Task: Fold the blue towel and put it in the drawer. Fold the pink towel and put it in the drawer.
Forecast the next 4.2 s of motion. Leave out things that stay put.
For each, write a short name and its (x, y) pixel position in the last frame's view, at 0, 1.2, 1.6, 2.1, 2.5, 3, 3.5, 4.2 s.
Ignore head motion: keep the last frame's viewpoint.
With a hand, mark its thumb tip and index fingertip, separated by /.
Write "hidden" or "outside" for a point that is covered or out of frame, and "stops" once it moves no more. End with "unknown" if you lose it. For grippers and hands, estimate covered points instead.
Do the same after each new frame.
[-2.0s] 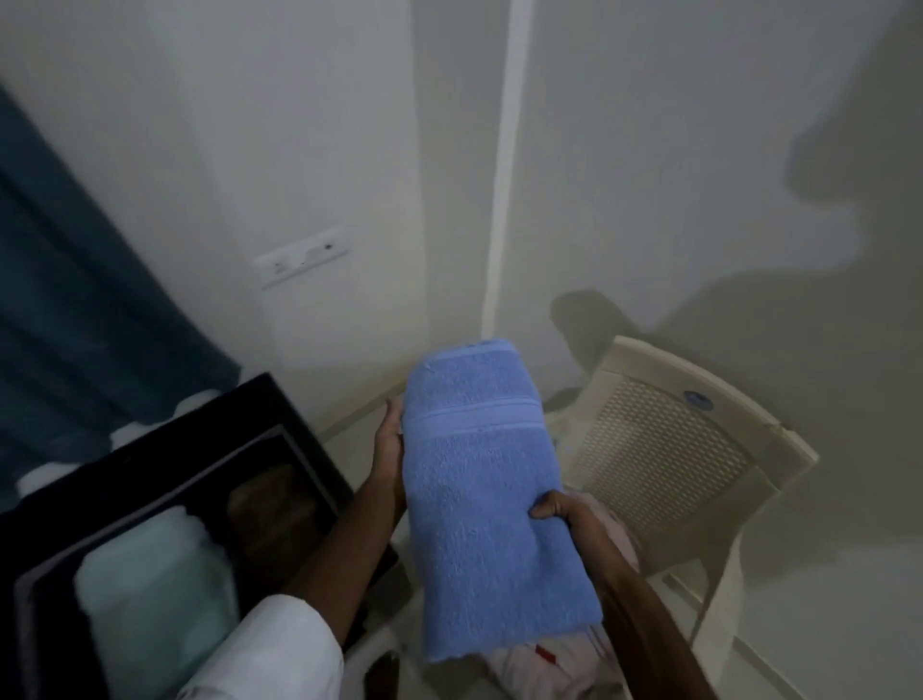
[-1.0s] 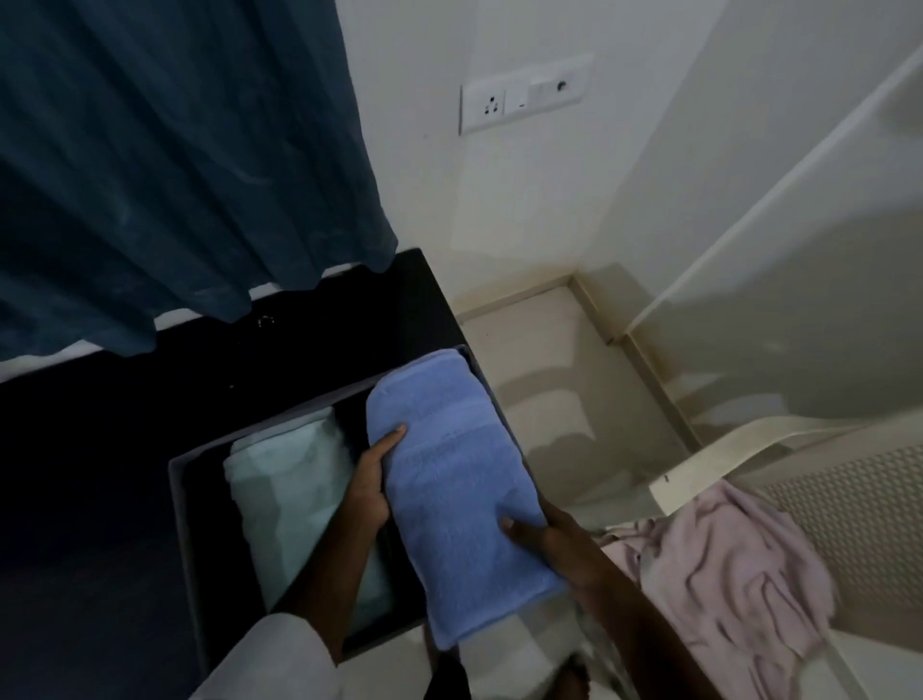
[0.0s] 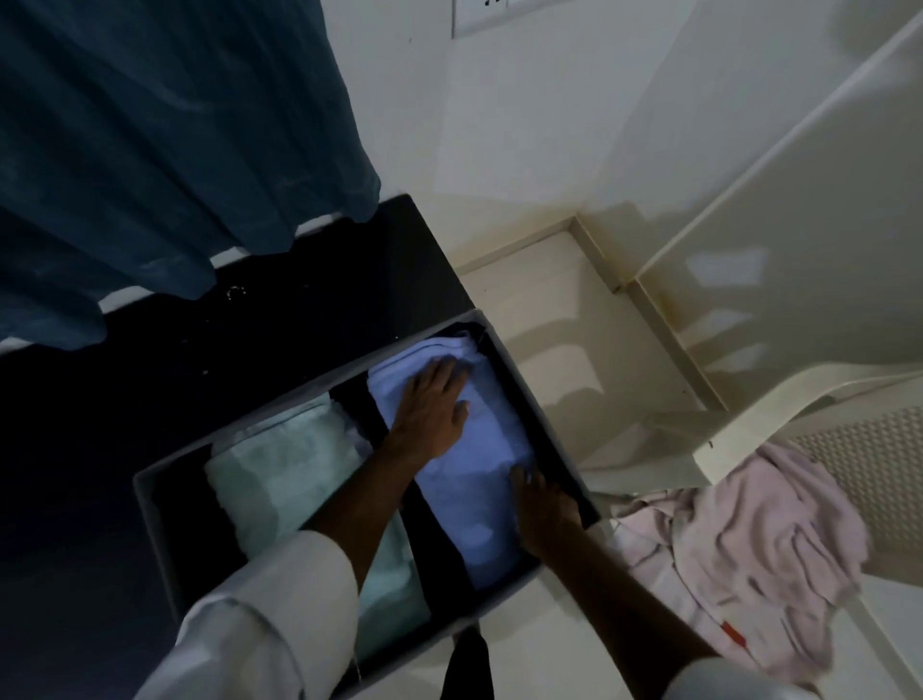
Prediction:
blue towel: (464, 459) (473, 442) stops
pink towel: (750, 556) (750, 556) (750, 556) (750, 556) (763, 562) (880, 595) outside outside
left hand: (465, 405)/(458, 374) (675, 465)/(673, 427) (812, 558)/(817, 524) (718, 564)/(739, 538) (724, 563)/(705, 532) (861, 597)/(871, 592) outside outside
right hand: (517, 499)/(523, 469) (711, 489)/(735, 430) (864, 608)/(898, 560) (750, 595)/(759, 568) (687, 553)/(689, 545) (871, 593)/(869, 605) outside unknown

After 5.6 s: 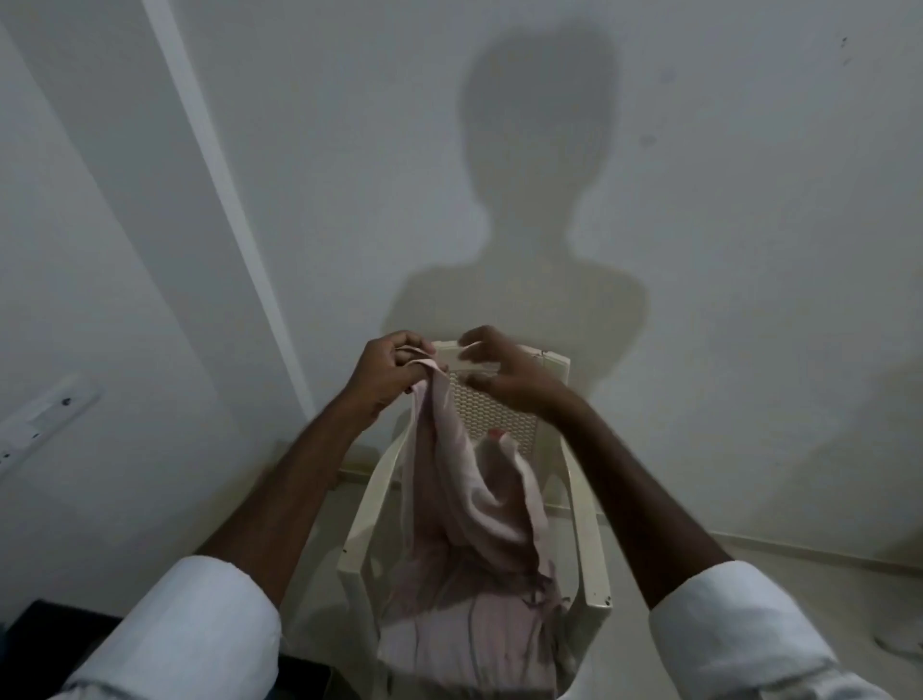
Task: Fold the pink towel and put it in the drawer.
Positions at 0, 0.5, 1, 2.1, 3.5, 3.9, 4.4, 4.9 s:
pink towel: (469, 534) (495, 484) (519, 459) (500, 437) (494, 426) (490, 423) (477, 447) (484, 410)
left hand: (434, 372)/(436, 358) (481, 356)/(482, 365) (496, 397)/(491, 408) (498, 289)/(485, 326) (507, 304)/(506, 323) (451, 307)/(454, 333) (478, 346)/(467, 360) (412, 407)/(391, 407)
right hand: (461, 380)/(463, 357) (488, 312)/(498, 332) (566, 244)/(568, 262) (501, 283)/(505, 313) (531, 255)/(531, 291) (522, 254)/(525, 288) (504, 277)/(506, 310) (564, 206)/(548, 229)

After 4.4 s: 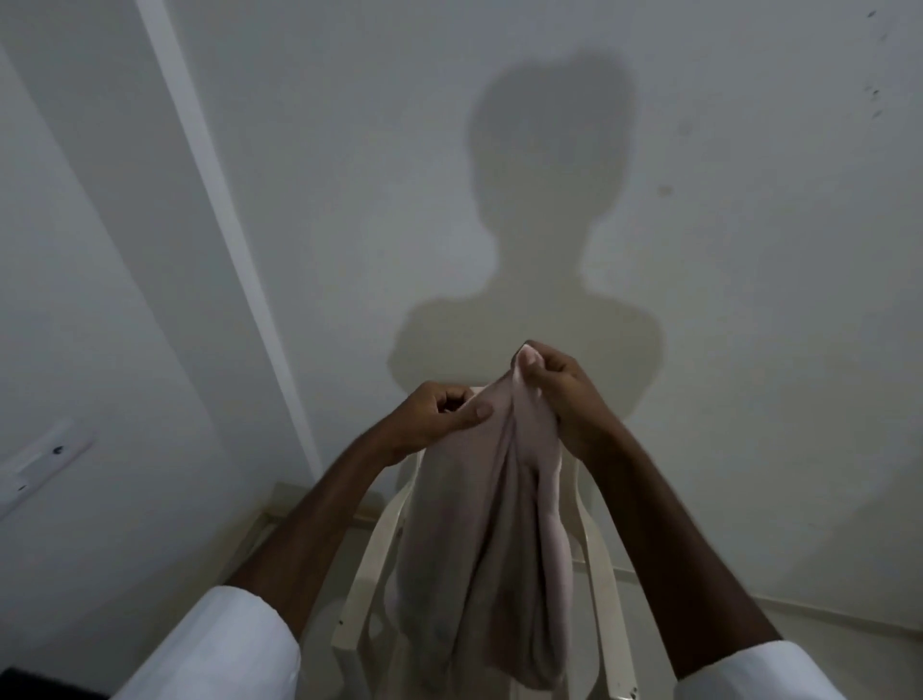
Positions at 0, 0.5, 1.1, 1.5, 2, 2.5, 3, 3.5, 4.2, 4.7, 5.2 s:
pink towel: (487, 527) (494, 480) (501, 443) (511, 449) (518, 517) (476, 516) (477, 529) (479, 544) (476, 504) (492, 450) (480, 459)
left hand: (489, 418)/(476, 431) (416, 474)/(393, 473) (342, 469)/(348, 495) (334, 473)/(350, 464) (364, 404)/(370, 382) (446, 377)/(464, 361) (468, 410)/(483, 373) (473, 429)/(487, 399) (425, 451)/(417, 442) (331, 533)/(327, 546) (304, 564)/(298, 573)
right hand: (519, 345)/(521, 380) (585, 273)/(568, 300) (600, 224)/(583, 254) (639, 233)/(617, 260) (599, 307)/(584, 337) (522, 351)/(514, 380) (485, 351)/(476, 357) (488, 372)/(486, 388) (531, 313)/(529, 331) (590, 188)/(583, 207) (590, 193)/(590, 216)

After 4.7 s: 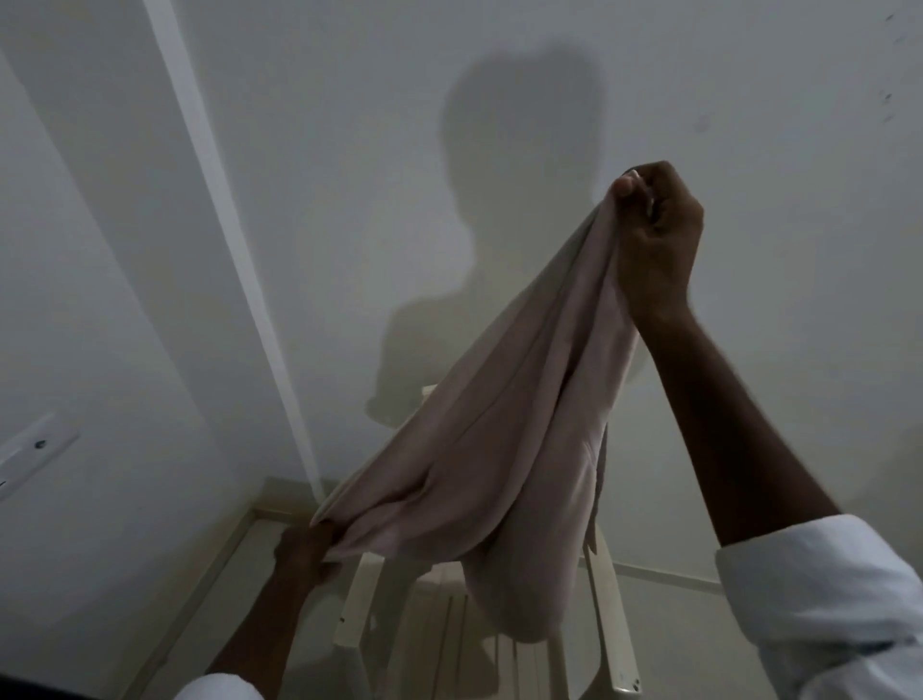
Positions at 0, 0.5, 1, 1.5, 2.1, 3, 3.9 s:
pink towel: (512, 447) (500, 456) (510, 456) (534, 465) (551, 493) (538, 483) (521, 451)
left hand: (337, 531)/(333, 543) (310, 563)/(303, 571) (317, 578)/(322, 576) (331, 582)/(333, 591) (364, 579)/(355, 589) (342, 617)/(344, 609) (306, 535)/(316, 523)
right hand: (631, 181)/(622, 201) (625, 187)/(626, 210) (631, 191)/(633, 218) (651, 198)/(649, 226) (674, 215)/(676, 241) (669, 220)/(659, 241) (649, 210)/(635, 233)

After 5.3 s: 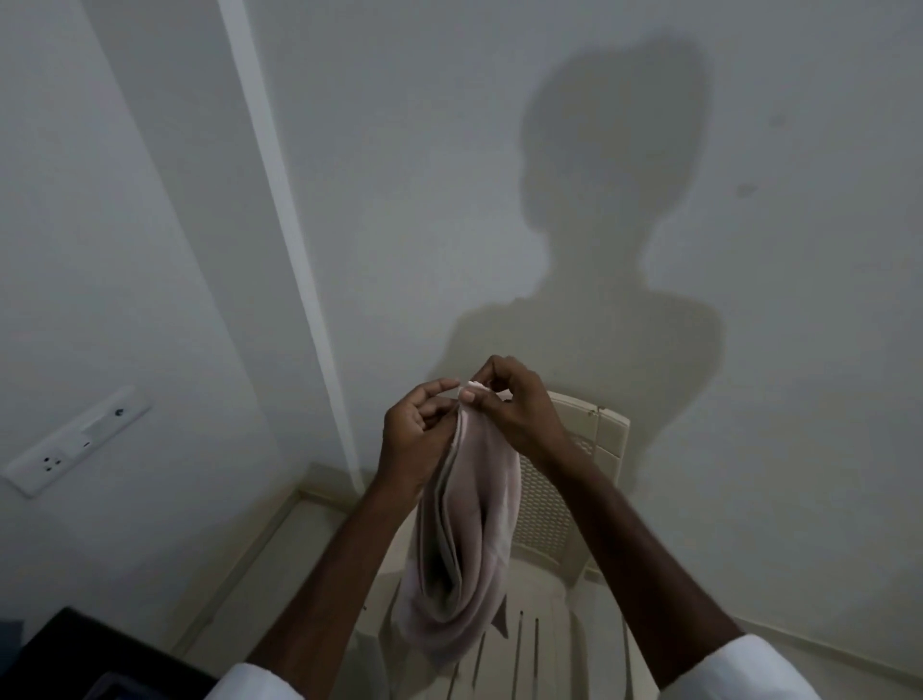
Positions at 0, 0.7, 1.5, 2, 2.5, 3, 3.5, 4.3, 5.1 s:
pink towel: (461, 527) (485, 528) (541, 491) (533, 492) (495, 478) (481, 469) (508, 454) (510, 453) (483, 462)
left hand: (462, 408)/(454, 385) (472, 448)/(471, 436) (440, 488)/(441, 502) (441, 486)/(444, 506) (384, 420)/(378, 421) (373, 375)/(354, 379) (374, 343)/(366, 344) (368, 346)/(359, 348) (361, 348)/(354, 358)
right hand: (463, 390)/(479, 396) (508, 378)/(518, 410) (638, 342)/(646, 371) (638, 340)/(642, 369) (613, 342)/(612, 378) (598, 372)/(604, 388) (625, 340)/(641, 361) (621, 341)/(652, 359) (605, 359)/(632, 375)

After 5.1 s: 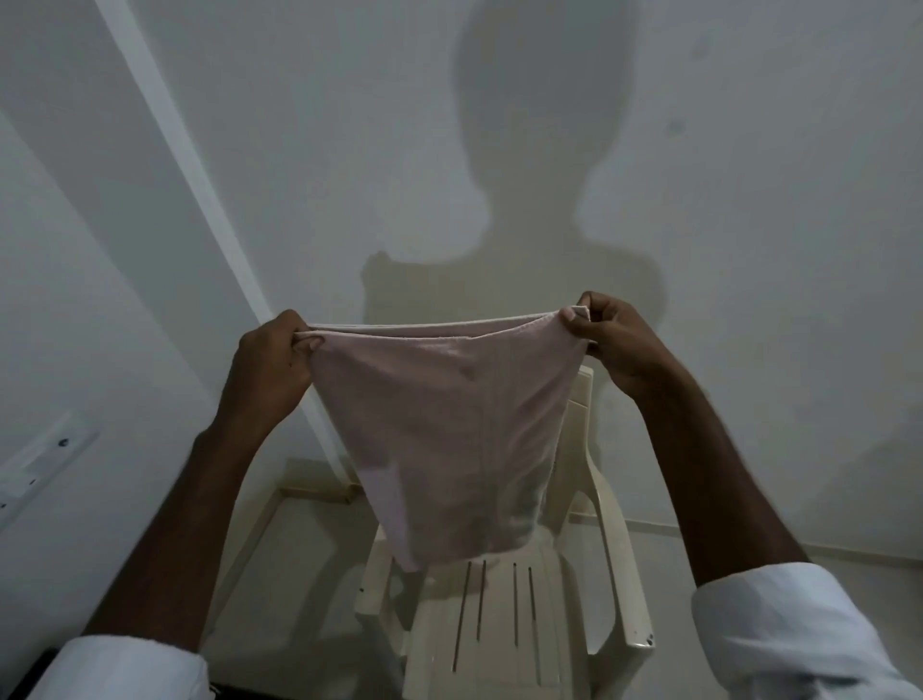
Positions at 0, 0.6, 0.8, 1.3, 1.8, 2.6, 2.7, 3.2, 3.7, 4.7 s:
pink towel: (450, 433) (469, 443) (475, 435) (482, 422) (466, 466) (491, 405) (497, 396) (510, 407) (520, 394) (489, 464)
left hand: (308, 338)/(302, 349) (322, 329)/(313, 345) (337, 335)/(342, 325) (378, 319)/(371, 339) (445, 298)/(443, 303) (422, 488)/(427, 465) (422, 480)/(422, 468) (434, 512)/(448, 509) (394, 515)/(396, 500) (413, 460)/(396, 403)
right hand: (557, 314)/(584, 326) (579, 291)/(606, 305) (590, 290)/(614, 306) (616, 297)/(631, 318) (448, 352)/(454, 352) (475, 225)/(504, 260) (481, 221)/(512, 258) (511, 222)/(542, 264) (564, 208)/(565, 245) (499, 346)/(499, 363)

